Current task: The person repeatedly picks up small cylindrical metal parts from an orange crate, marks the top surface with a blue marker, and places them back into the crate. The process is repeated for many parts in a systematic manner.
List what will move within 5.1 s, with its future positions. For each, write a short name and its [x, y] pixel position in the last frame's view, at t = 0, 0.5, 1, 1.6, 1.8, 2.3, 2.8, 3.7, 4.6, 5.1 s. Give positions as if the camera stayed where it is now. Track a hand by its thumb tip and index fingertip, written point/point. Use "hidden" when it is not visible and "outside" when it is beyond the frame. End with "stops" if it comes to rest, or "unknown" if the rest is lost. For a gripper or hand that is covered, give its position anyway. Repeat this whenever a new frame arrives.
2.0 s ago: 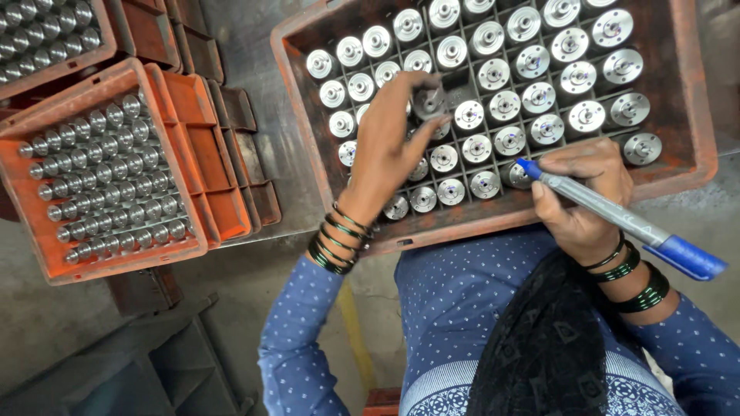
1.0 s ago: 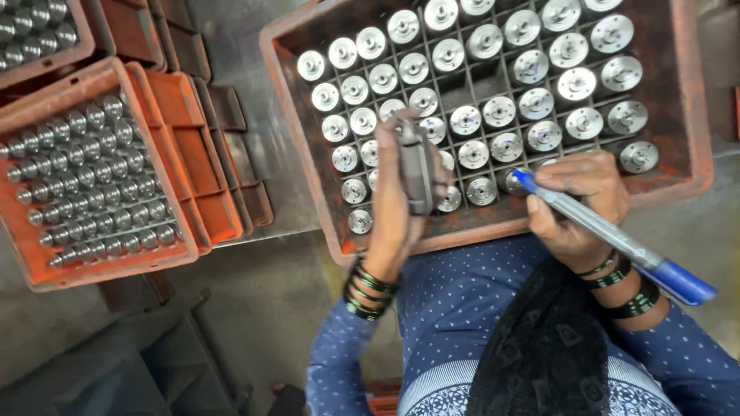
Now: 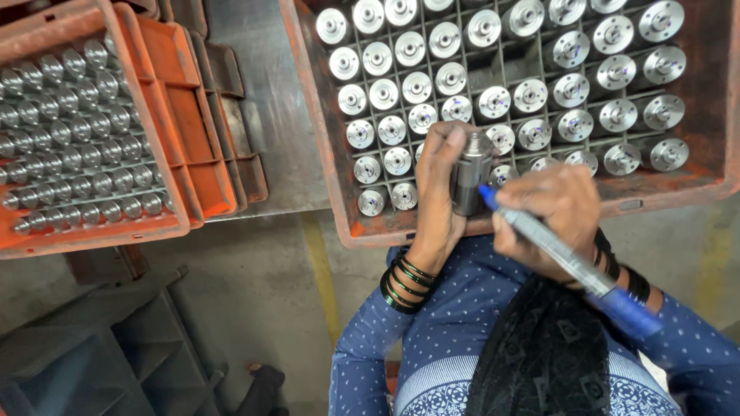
blue marker pen: [569, 261] [584, 258] [665, 217] [658, 225] [655, 225] [651, 219] [598, 243] [575, 259] [683, 223] [704, 219]
cylindrical metal part: [469, 173] [472, 166] [487, 49] [486, 61] [486, 64] [485, 73] stops
cylindrical metal part: [570, 49] [570, 49] [570, 49] [553, 56] [561, 56] [426, 153] [471, 177] [471, 171] [502, 106] [523, 63]
cylindrical metal part: [613, 35] [613, 35] [613, 35] [613, 35] [613, 35] [613, 35] [613, 35] [613, 35] [592, 43] [500, 149]
left hand: [460, 134]/[473, 135] [473, 130]/[462, 122] [491, 72]/[494, 20] [524, 61]/[571, 30] [537, 55]/[596, 19] [393, 110]/[433, 101] [453, 137]/[485, 139] [456, 123]/[474, 131] [574, 52]/outside [484, 105]/[526, 126]
right hand: [492, 213]/[512, 200] [502, 207]/[522, 200] [577, 163]/[610, 155] [573, 168]/[609, 158] [575, 167]/[609, 157] [569, 169]/[600, 156] [514, 197]/[537, 188] [505, 214]/[526, 205] [605, 161]/[642, 155] [616, 166]/[656, 155]

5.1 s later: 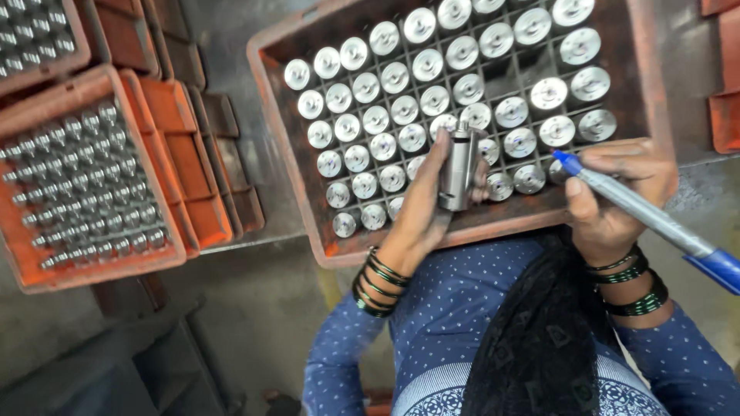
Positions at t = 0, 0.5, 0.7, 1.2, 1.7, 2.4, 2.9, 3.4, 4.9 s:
blue marker pen: [653, 220] [558, 256] [546, 258] [546, 270] [624, 231] [678, 210] [682, 212] [649, 208] [666, 213]
cylindrical metal part: [458, 168] [439, 187] [442, 190] [448, 190] [470, 151] hidden hidden [501, 79] [501, 79]
cylindrical metal part: [579, 46] [579, 46] [579, 46] [579, 46] [579, 46] [582, 47] [585, 45] [441, 181] [509, 116]
left hand: [439, 128]/[484, 144] [430, 163]/[438, 152] [436, 170]/[441, 155] [435, 152]/[451, 152] [487, 136]/[467, 114] [532, 67]/[579, 28] [539, 101]/[516, 18] [410, 148]/[452, 150] [525, 132]/[502, 94]
right hand: [568, 175]/[603, 162] [479, 214]/[496, 202] [470, 218]/[485, 209] [474, 226]/[487, 218] [534, 188]/[565, 172] [593, 162]/[623, 151] [598, 159]/[629, 151] [556, 178]/[588, 163] [579, 161]/[615, 150]

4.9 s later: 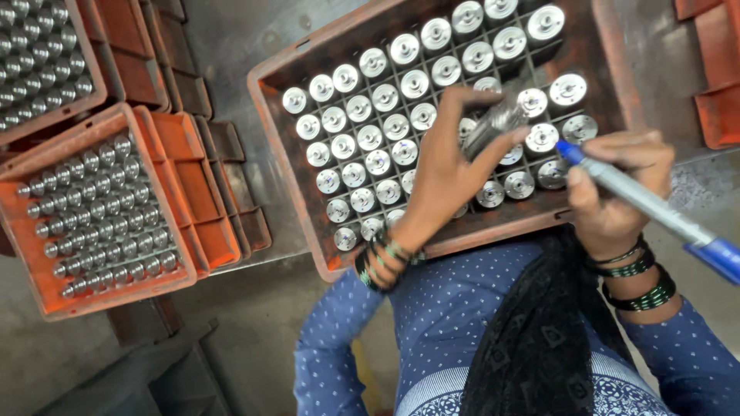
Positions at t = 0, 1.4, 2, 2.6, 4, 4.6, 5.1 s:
blue marker pen: [656, 208] [656, 197] [519, 283] [509, 266] [707, 195] [547, 253] [539, 265]
cylindrical metal part: [495, 125] [520, 76] stops
cylindrical metal part: [568, 90] [426, 187] [431, 200] [416, 209] [557, 58] stops
cylindrical metal part: [532, 103] [532, 103] [532, 103] [532, 103] [543, 108] [433, 197] [435, 199]
left hand: [512, 139]/[487, 105] [399, 164]/[427, 146] [412, 169]/[434, 162] [383, 176]/[415, 173] [510, 144]/[504, 100] [411, 169]/[429, 164] [412, 166]/[432, 164]
right hand: [567, 163]/[602, 151] [574, 176]/[608, 161] [454, 240]/[466, 230] [451, 229]/[458, 219] [624, 157]/[654, 149] [476, 227]/[489, 214] [467, 227]/[480, 215]

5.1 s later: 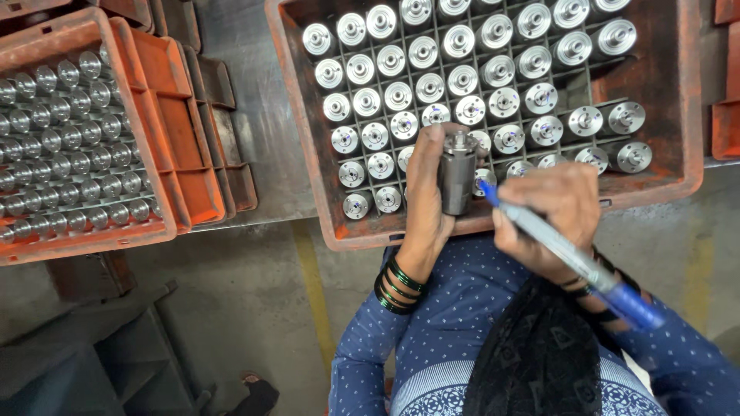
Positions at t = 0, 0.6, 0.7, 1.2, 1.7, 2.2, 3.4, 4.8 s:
blue marker pen: [569, 253] [552, 260] [601, 248] outside [729, 195] [708, 180] [575, 248] [639, 166]
cylindrical metal part: [458, 173] [451, 173] [465, 175] [617, 82] [620, 74] stops
cylindrical metal part: [540, 98] [540, 98] [540, 98] [544, 97] [547, 96] [471, 145] [467, 172] [576, 89]
left hand: [437, 135]/[456, 136] [428, 138]/[444, 139] [458, 134]/[458, 131] [582, 100]/[616, 50] [524, 106]/[580, 62] [453, 117]/[485, 128] [443, 133]/[464, 138] [577, 86]/[601, 41]
right hand: [492, 207]/[512, 195] [482, 217]/[497, 207] [519, 212]/[532, 201] [670, 141]/[692, 137] [656, 145]/[681, 139] [631, 145]/[666, 139] [498, 199]/[518, 188] [588, 143]/[636, 127]

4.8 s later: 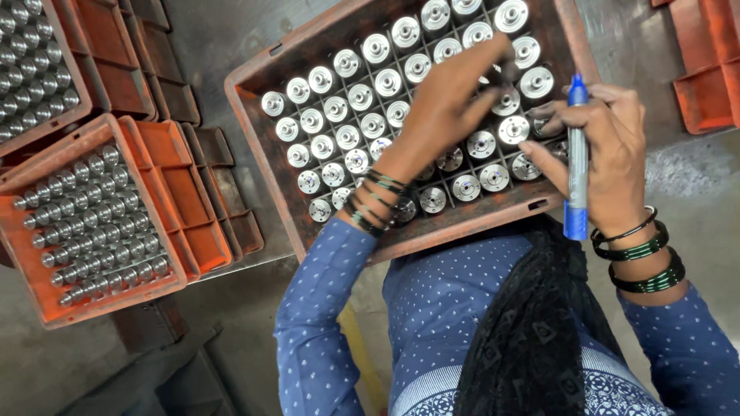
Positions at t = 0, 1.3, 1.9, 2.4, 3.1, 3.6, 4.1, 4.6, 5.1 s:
blue marker pen: [577, 157] [570, 208] [512, 259] [525, 234] [626, 167] [627, 169] [619, 144] [514, 247] [510, 239]
cylindrical metal part: hidden [418, 192] [417, 192] [419, 193] [469, 124] [467, 117] stops
cylindrical metal part: [410, 137] [410, 137] [410, 137] [410, 137] [411, 139] [411, 141] [400, 174] [417, 185] [417, 193]
left hand: [506, 95]/[509, 55] [394, 158]/[428, 164] [397, 163]/[426, 155] [389, 160]/[416, 160] [475, 133]/[477, 91] [395, 151]/[421, 115] [376, 158]/[402, 140] [394, 162]/[405, 153] [390, 162]/[411, 161]
right hand: [529, 144]/[563, 123] [501, 179]/[514, 155] [441, 228]/[447, 210] [447, 212]/[455, 199] [545, 145]/[569, 129] [544, 147]/[568, 128] [560, 143]/[585, 121] [440, 216]/[451, 206] [443, 210]/[450, 199]

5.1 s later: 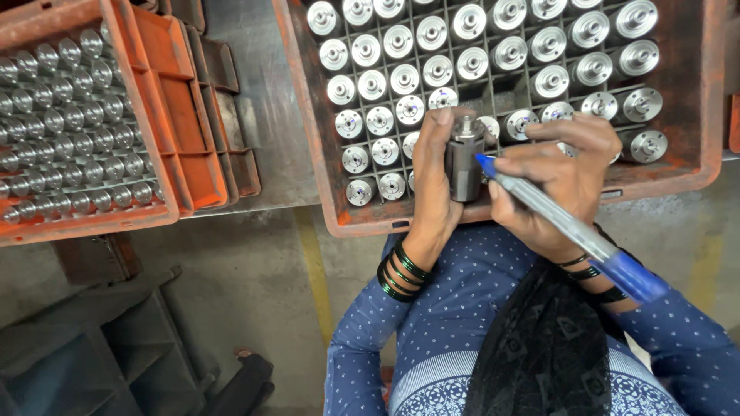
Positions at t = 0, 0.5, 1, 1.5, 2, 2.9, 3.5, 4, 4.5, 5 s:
blue marker pen: [570, 226] [561, 247] [693, 185] [693, 182] [685, 182] [567, 234] [571, 243] [643, 205] [643, 203] [649, 198]
cylindrical metal part: [465, 159] [463, 157] [518, 99] [512, 89] stops
cylindrical metal part: [442, 101] [442, 101] [442, 101] [442, 106] [415, 131] [462, 162] [461, 152] [480, 102] stops
cylindrical metal part: [409, 110] [409, 110] [409, 110] [409, 110] [409, 110] [409, 110] [409, 110] [409, 110] [406, 114] [414, 140]
left hand: [445, 118]/[466, 122] [444, 116]/[459, 123] [519, 110]/[539, 64] [422, 114]/[463, 86] [402, 94]/[422, 94] [444, 123]/[458, 123] [454, 117]/[449, 110] [484, 112]/[494, 75] [417, 132]/[407, 90] [384, 121]/[399, 86]
right hand: [495, 183]/[510, 171] [487, 193]/[503, 185] [595, 138]/[631, 125] [597, 142]/[629, 129] [594, 142]/[625, 130] [487, 190]/[504, 178] [492, 194]/[511, 184] [553, 156]/[583, 142] [554, 157]/[582, 143] [561, 155]/[591, 146]

